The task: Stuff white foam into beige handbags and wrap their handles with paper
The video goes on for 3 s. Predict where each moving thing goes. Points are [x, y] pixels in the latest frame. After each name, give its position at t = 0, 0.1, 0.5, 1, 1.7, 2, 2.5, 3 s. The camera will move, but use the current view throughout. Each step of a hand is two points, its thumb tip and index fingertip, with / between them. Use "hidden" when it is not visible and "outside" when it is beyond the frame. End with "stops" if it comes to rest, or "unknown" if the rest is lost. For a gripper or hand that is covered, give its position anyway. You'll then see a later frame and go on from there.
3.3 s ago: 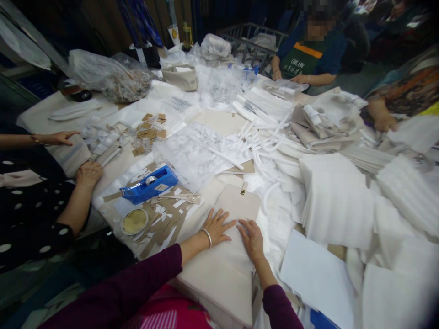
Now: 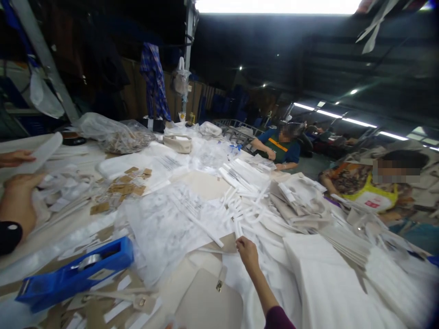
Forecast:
beige handbag with flap: [202, 309] [202, 309] [202, 309] outside outside outside outside outside
right hand: [239, 244]/[236, 247] [239, 243]/[235, 245] [223, 208]/[219, 206] [228, 233]/[229, 223] outside outside [216, 327]/[212, 319] [215, 291]/[223, 295]

